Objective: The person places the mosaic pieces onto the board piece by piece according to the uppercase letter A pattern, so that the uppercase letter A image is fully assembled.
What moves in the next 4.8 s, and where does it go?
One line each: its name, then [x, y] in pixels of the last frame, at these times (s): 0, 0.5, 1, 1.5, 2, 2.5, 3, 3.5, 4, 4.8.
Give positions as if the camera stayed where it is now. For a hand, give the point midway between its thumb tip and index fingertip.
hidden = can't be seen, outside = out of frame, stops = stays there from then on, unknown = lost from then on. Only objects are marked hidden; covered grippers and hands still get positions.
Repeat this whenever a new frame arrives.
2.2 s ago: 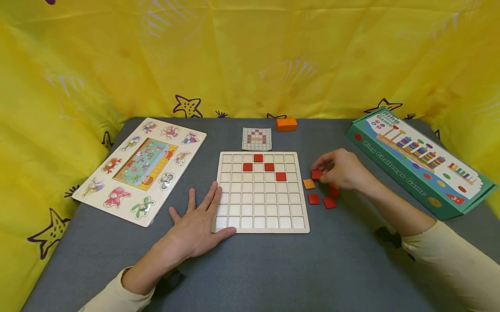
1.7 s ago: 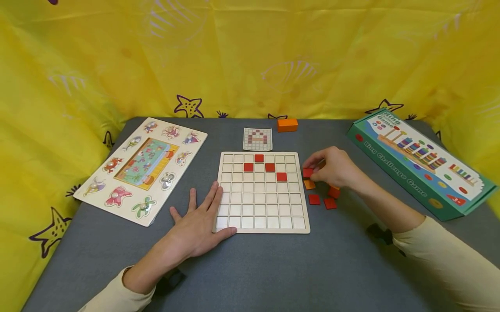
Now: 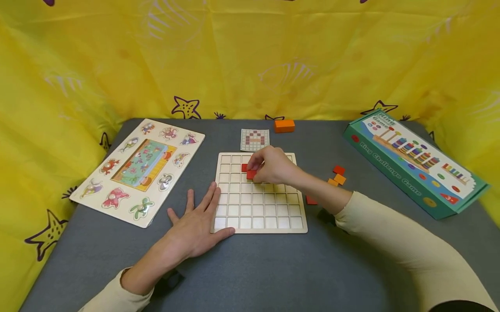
red square mosaic tile: [252, 174] [239, 175] [235, 177] stops
right hand: [250, 177] [237, 178] [234, 179] [232, 180] [233, 180] [245, 178] [276, 174] [309, 169] [334, 168] [339, 171]

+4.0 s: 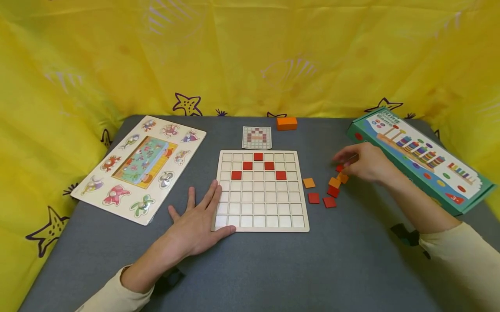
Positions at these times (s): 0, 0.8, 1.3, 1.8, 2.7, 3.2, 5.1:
red square mosaic tile: [341, 169] [342, 169] [340, 167] [338, 166] [336, 164] [322, 167] [281, 185]
right hand: [336, 167] [342, 170] [339, 168] [337, 167] [335, 166] [319, 170] [281, 188]

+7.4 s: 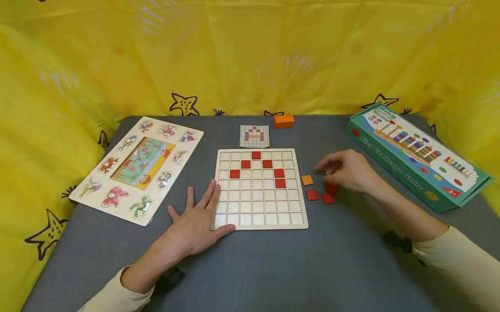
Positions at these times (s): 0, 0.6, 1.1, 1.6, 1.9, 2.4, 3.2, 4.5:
red square mosaic tile: [330, 188] [331, 188] [331, 188] [331, 188] [331, 190] [333, 193] [317, 183] [259, 179]
right hand: [319, 175] [328, 187] [328, 191] [328, 191] [329, 193] [329, 195] [315, 185] [255, 183]

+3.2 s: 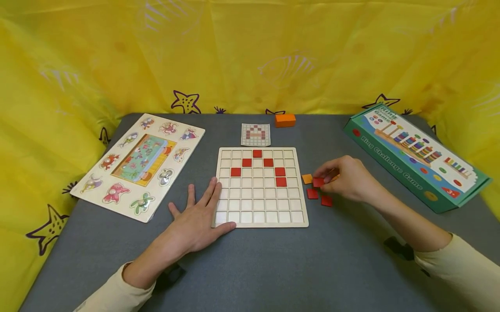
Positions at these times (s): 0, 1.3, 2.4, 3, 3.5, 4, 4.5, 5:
red square mosaic tile: [318, 182] [260, 178] [237, 182] stops
right hand: [316, 185] [256, 182] [234, 184] [232, 185] [231, 185] [237, 181] [253, 179] [276, 179]

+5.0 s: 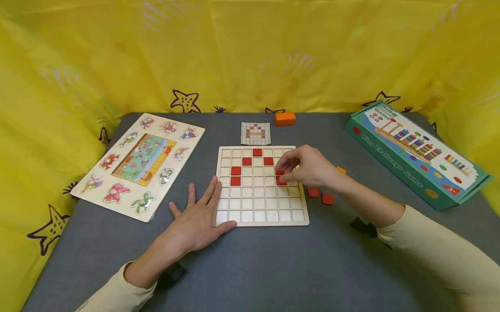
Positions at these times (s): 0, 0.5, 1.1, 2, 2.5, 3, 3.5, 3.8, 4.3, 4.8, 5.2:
red square mosaic tile: [313, 192] [313, 192] [312, 191] [311, 190] [306, 188] [293, 189] [285, 190] [284, 190] stops
right hand: [276, 178] [301, 187] [311, 194] [309, 192] [303, 191] [291, 192] [284, 193] stops

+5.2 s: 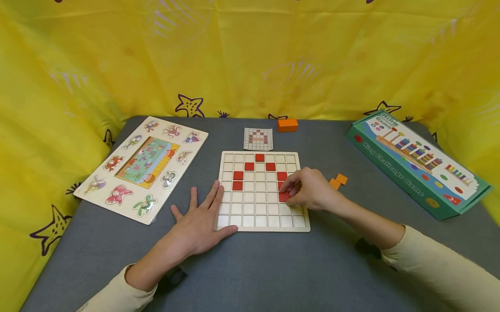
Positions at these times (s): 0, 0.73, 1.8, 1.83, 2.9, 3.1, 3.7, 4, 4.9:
red square mosaic tile: hidden hidden [327, 203] [327, 203] [328, 206] [328, 205] [326, 204] [322, 201] [305, 193]
right hand: [283, 200] [286, 199] [321, 205] [322, 205] [327, 209] [327, 209] [326, 207] [322, 203] [303, 195]

